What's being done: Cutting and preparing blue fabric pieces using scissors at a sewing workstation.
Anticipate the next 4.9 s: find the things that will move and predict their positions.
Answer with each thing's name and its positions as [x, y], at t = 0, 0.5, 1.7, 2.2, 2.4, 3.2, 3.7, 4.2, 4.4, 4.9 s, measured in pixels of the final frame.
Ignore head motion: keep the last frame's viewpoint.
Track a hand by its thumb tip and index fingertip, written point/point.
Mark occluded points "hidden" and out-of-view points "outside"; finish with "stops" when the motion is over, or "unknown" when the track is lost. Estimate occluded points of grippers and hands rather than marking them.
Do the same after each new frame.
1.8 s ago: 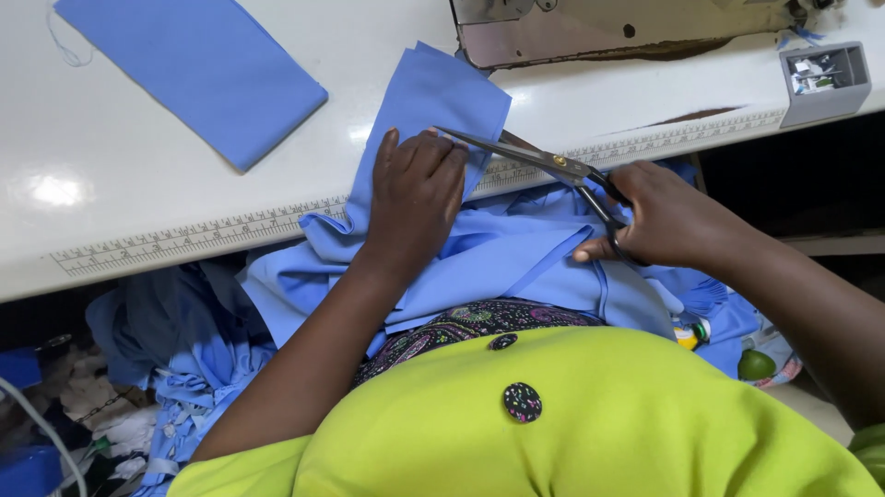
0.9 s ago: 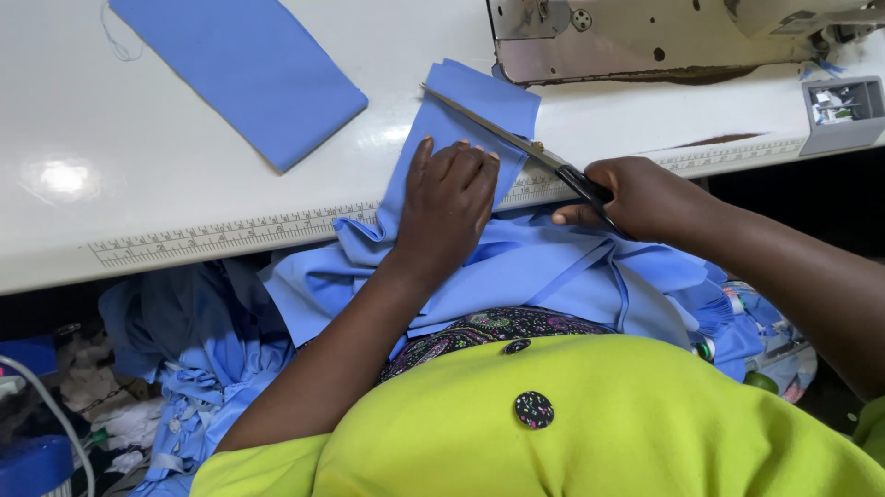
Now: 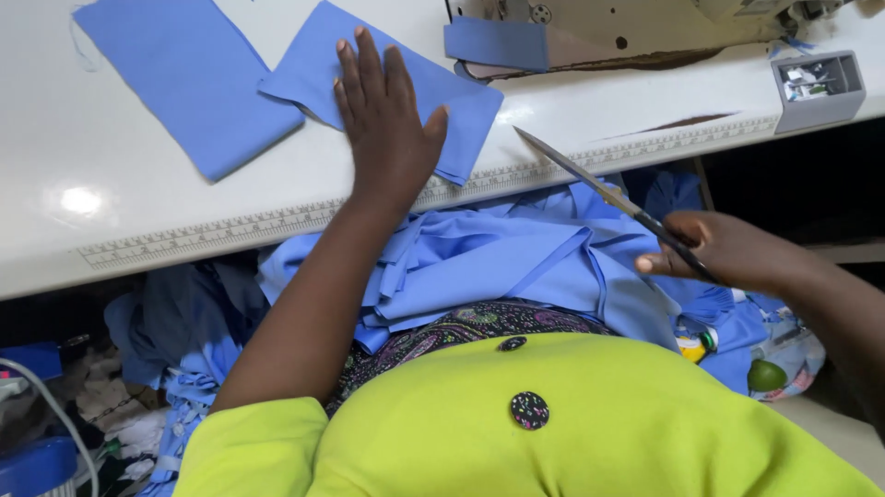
black-handled scissors: [615, 199] [581, 160] [568, 175] [528, 135] [518, 142] [474, 112] [434, 94] [426, 90] [483, 110] [688, 193]
folded blue fabric piece: [384, 97] [399, 112] [395, 112] [384, 113] [382, 115] [380, 116] [378, 119] [380, 120] [387, 121] [416, 125]
thin blue fabric trimming: hidden hidden [479, 104] [479, 104] [479, 104] [479, 104] [479, 104] [479, 104] [455, 57] hidden
left hand: [444, 111]/[396, 51] [494, 176]/[412, 78] [493, 177]/[410, 80] [438, 135]/[352, 58] [442, 138]/[350, 58] [442, 139]/[346, 60] [443, 141]/[343, 62] [444, 142]/[347, 62] [448, 137]/[351, 58] [462, 128]/[430, 81]
right hand: [637, 263]/[674, 258] [590, 231]/[648, 214] [584, 239]/[640, 231] [541, 220]/[592, 197] [538, 207]/[587, 202] [496, 183]/[542, 171] [464, 161]/[514, 152] [451, 154]/[506, 145] [508, 168]/[543, 195] [663, 245]/[665, 264]

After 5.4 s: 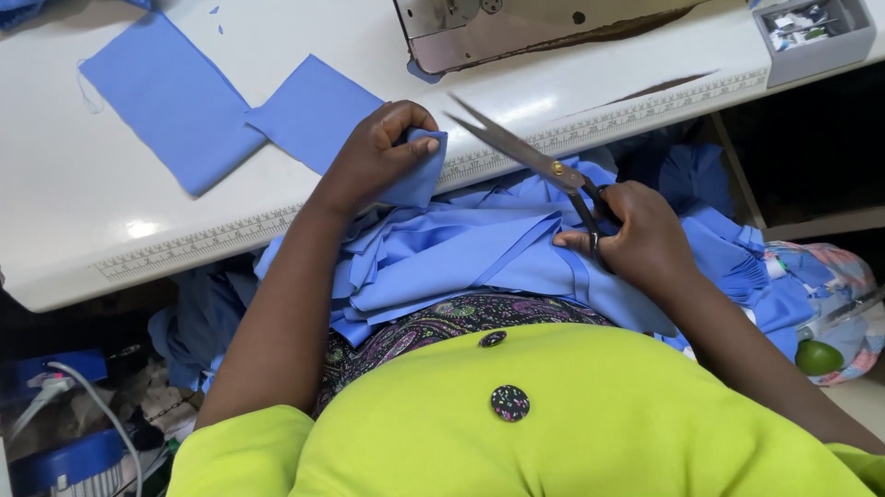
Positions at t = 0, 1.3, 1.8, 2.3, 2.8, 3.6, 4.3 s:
black-handled scissors: [557, 170] [600, 68] [628, 84] stops
folded blue fabric piece: [346, 131] [349, 138] [344, 130] [343, 126] [168, 94] stops
folded blue fabric piece: hidden hidden hidden hidden hidden [474, 190] [465, 225]
left hand: [440, 148]/[433, 134] [283, 107]/[255, 102] [270, 108]/[246, 116] [254, 102]/[239, 103] [304, 134]/[300, 131] [332, 196]/[346, 174] [342, 208]/[372, 184]
right hand: [557, 241]/[600, 218] [611, 95]/[621, 81] [480, 120]/[475, 100] [481, 117]/[475, 98] [479, 129]/[485, 130] [544, 131]/[556, 127] [566, 209]/[567, 203]

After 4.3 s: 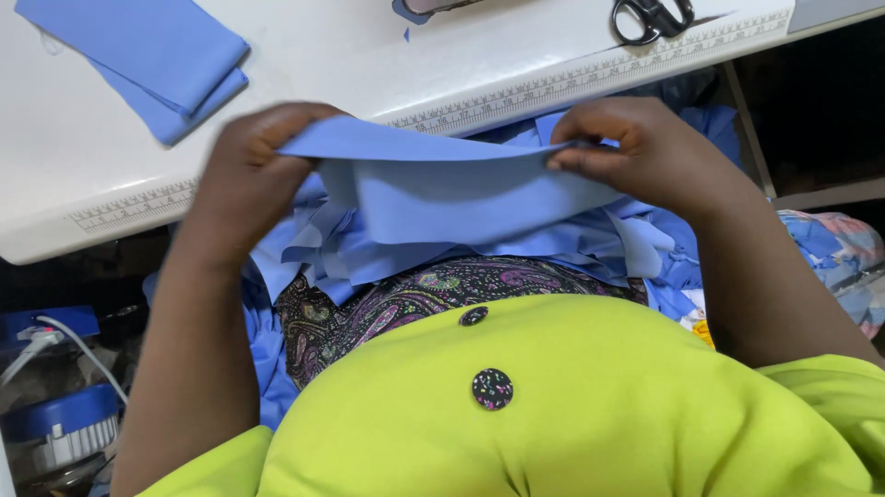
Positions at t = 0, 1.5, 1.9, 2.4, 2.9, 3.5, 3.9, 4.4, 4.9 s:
black-handled scissors: [642, 6] [642, 6] [642, 6] [642, 6] [642, 6] [642, 6] [642, 6] outside [599, 28]
folded blue fabric piece: [449, 173] [415, 149] [402, 118] [495, 90] [424, 70] [386, 80] [387, 73] [330, 64] [330, 62]
left hand: [315, 149]/[348, 124] [414, 151]/[413, 160] [419, 171]/[444, 145] [381, 151]/[365, 133] [344, 87]/[338, 68] [295, 87]/[290, 86] [401, 72]/[415, 55] [324, 15]/outside [361, 88]/[356, 27]
right hand: [559, 157]/[560, 150] [461, 149]/[453, 137] [433, 168]/[451, 128] [579, 16]/outside outside [445, 1]/outside outside [626, 42]/[640, 12] [596, 117]/[637, 127]

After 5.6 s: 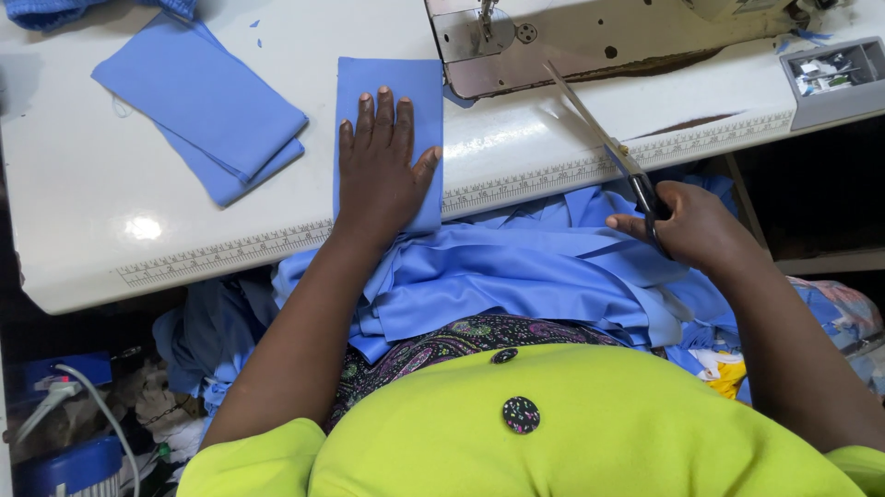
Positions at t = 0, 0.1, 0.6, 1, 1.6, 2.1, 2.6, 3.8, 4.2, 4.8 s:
black-handled scissors: [622, 156] [622, 156] [622, 176] [618, 177] [619, 203] [574, 180] [610, 193] [554, 163] [548, 173] [508, 154]
folded blue fabric piece: [389, 145] [389, 144] [417, 186] [420, 195] [428, 192] [423, 191] stops
left hand: [436, 150]/[404, 100] [436, 155]/[408, 102] [459, 224]/[443, 162] [460, 230]/[444, 176] [466, 224]/[450, 170] [455, 206]/[463, 162] [453, 205]/[459, 160] [448, 205]/[458, 165] stops
right hand: [608, 221]/[656, 227] [608, 221]/[660, 229] [615, 242]/[667, 248] [612, 240]/[671, 248] [632, 267]/[683, 258] [593, 256]/[643, 231] [628, 260]/[669, 250] [581, 237]/[626, 205] [569, 231]/[615, 223] [529, 211]/[574, 199]

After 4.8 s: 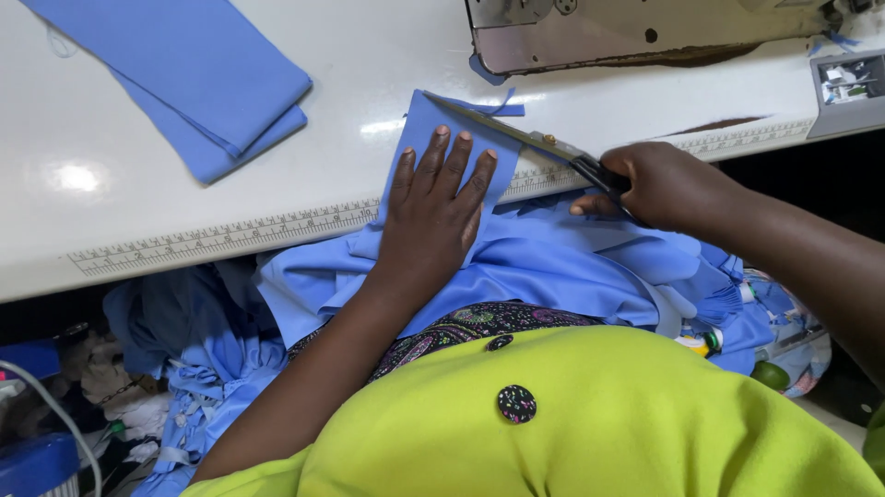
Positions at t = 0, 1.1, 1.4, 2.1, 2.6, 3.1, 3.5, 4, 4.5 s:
black-handled scissors: [550, 145] [682, 162] [692, 219] [673, 247] [667, 247] [627, 281] [628, 293] [704, 229] [756, 132]
folded blue fabric piece: [449, 177] [392, 108] [430, 118] [425, 95] [443, 91] [511, 256] [504, 268] [397, 225] [248, 166]
left hand: [477, 199]/[491, 153] [427, 84]/[412, 35] [436, 94]/[424, 55] [493, 178]/[489, 162] [483, 179]/[483, 168] [487, 240]/[483, 229] [467, 229]/[461, 221] [294, 106]/[271, 82] [481, 260]/[476, 257]
right hand: [569, 211]/[617, 201] [641, 214]/[674, 236] [660, 277]/[689, 280] [627, 294]/[648, 298] [607, 283]/[631, 284] [589, 303]/[631, 280] [587, 308]/[631, 307] [634, 267]/[654, 276] [691, 148]/[709, 148]

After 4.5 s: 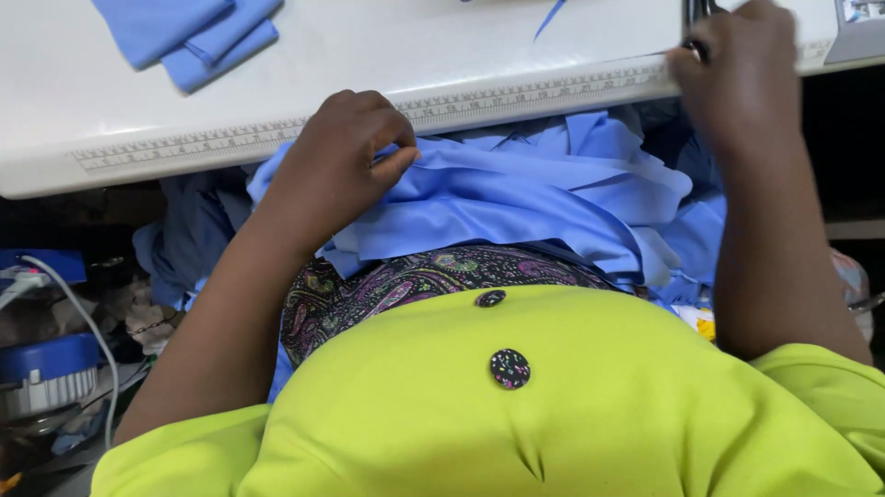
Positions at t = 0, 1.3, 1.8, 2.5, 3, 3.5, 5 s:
black-handled scissors: [698, 14] outside stops
long curved blue fabric piece: [463, 200] [466, 214] [428, 206] [425, 229] [428, 163] [418, 116] [461, 159]
left hand: [417, 159]/[412, 156] [405, 181]/[402, 171] [356, 183]/[378, 166] [401, 253]/[401, 227] [270, 113]/[264, 115] [99, 67]/[86, 68] [448, 140]/[463, 115]
right hand: [659, 61]/[679, 61] [531, 208]/[529, 191] [503, 223]/[481, 178] [391, 136]/[357, 129] [576, 175]/[571, 165] [696, 114]/[694, 105] [476, 144]/[481, 129]

